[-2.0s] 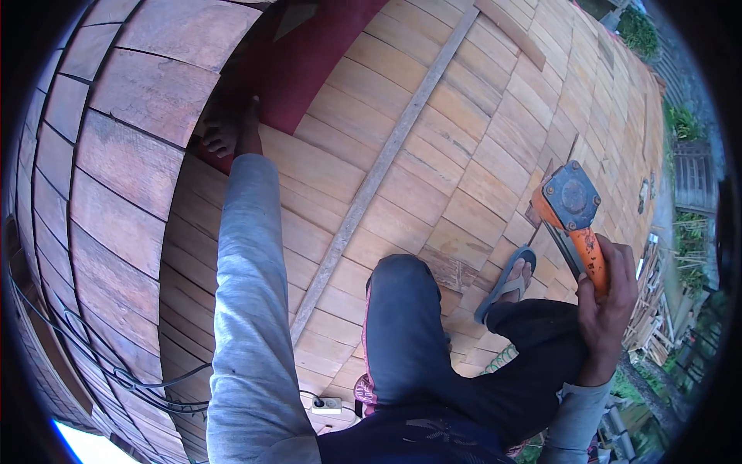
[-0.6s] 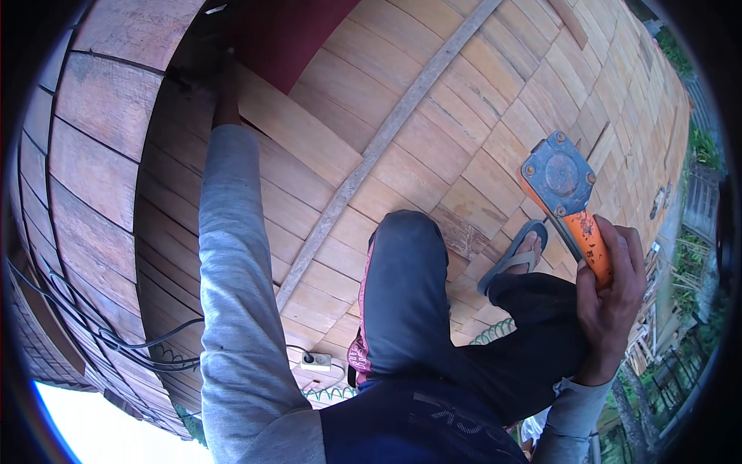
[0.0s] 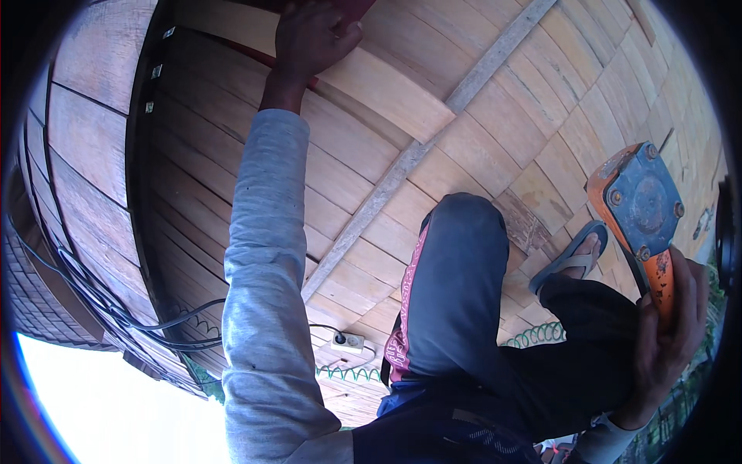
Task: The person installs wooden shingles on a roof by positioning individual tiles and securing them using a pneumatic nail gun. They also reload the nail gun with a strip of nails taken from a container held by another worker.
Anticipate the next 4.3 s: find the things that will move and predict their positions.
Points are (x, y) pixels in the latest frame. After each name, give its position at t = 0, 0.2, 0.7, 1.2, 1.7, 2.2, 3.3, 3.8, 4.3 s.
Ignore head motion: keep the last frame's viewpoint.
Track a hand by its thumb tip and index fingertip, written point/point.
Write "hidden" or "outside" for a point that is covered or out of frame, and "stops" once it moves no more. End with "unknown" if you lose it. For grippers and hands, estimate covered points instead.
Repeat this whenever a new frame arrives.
orange pneumatic nail gun: (640, 226) (634, 225) (628, 206) (634, 175) (530, 56) (504, 58) (358, 43) (346, 42) (341, 41)
long pale wooden shingle: (330, 64) (316, 67) (329, 76) (321, 69) (323, 101) (323, 105) (317, 75) stops
left hand: (356, 25)/(333, 28) (342, 33)/(321, 35) (352, 35)/(323, 37) (356, 33)/(327, 28) (348, 61)/(321, 35) (343, 58)/(315, 31) (295, 77)/(296, 48) (289, 77)/(288, 54) (241, 104)/(217, 99)
right hand: (661, 302)/(673, 250) (657, 301)/(669, 247) (657, 286)/(665, 227) (659, 255)/(670, 196) (536, 108)/(550, 70) (512, 112)/(521, 73) (381, 59)/(363, 24) (378, 57)/(359, 27) (355, 42)/(338, 20)

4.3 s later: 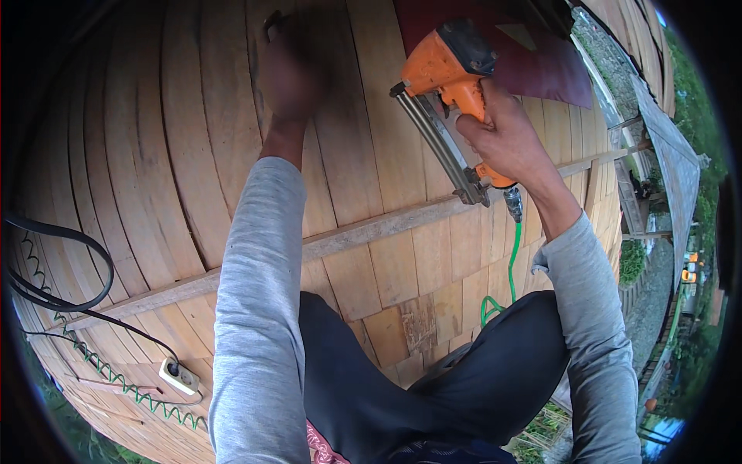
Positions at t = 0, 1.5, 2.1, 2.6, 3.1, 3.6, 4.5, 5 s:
orange pneumatic nail gun: (453, 99) (428, 54) (589, 120) (580, 282) (567, 280) (563, 279) (571, 274) (578, 270)
small triangular shingle offcut: (517, 35) (517, 35) (517, 35) (517, 35) (517, 35) (513, 30) (569, 210) (530, 311)
left hand: (296, 44)/(291, 15) (327, 426)/(367, 410) (328, 428)/(360, 391) (486, 105)/(456, 94) (482, 77)/(480, 38) (505, 44)/(498, 8) (563, 183)/(552, 204) (517, 326)/(516, 321)
right hand: (466, 111)/(467, 86) (358, 15)/outside (559, 139)/(560, 118) (559, 298)/(565, 291) (556, 299)/(558, 293) (551, 299)/(556, 292) (558, 292)/(559, 287) (563, 286)/(562, 278)

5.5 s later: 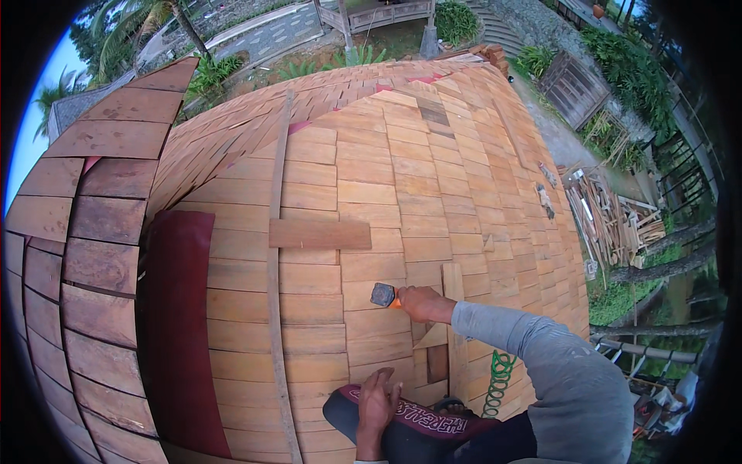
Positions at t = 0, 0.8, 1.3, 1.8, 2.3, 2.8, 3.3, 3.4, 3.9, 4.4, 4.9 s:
orange pneumatic nail gun: (392, 298) (419, 325) (393, 335) (405, 347) (418, 359) stops
left hand: (400, 384)/(391, 369) outside outside outside outside outside outside outside unknown
right hand: (413, 308)/(407, 297) (408, 335)/(419, 309) (393, 341)/(399, 314) (243, 425)/(215, 412) outside outside outside outside outside outside unknown

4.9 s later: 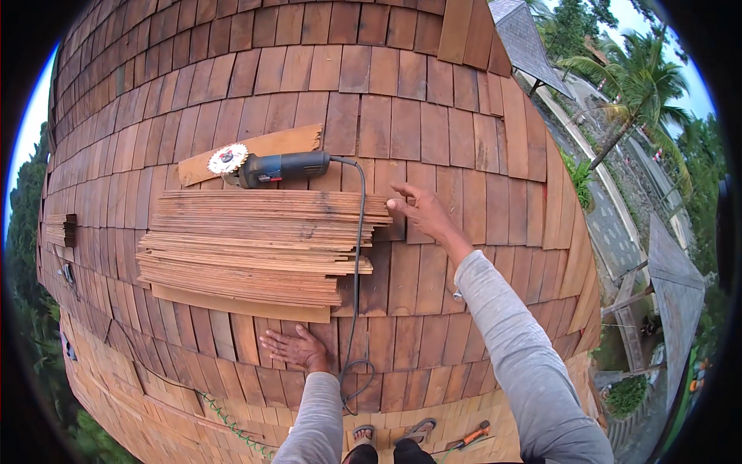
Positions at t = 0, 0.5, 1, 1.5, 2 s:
small bunch of wooden shingles: (269, 197) (269, 197) (269, 197) (265, 197) (290, 198)
right hand: (389, 202)/(396, 184) (372, 209)/(366, 193) (374, 204)/(368, 191) (369, 204)/(373, 196) (412, 209)/(409, 197)

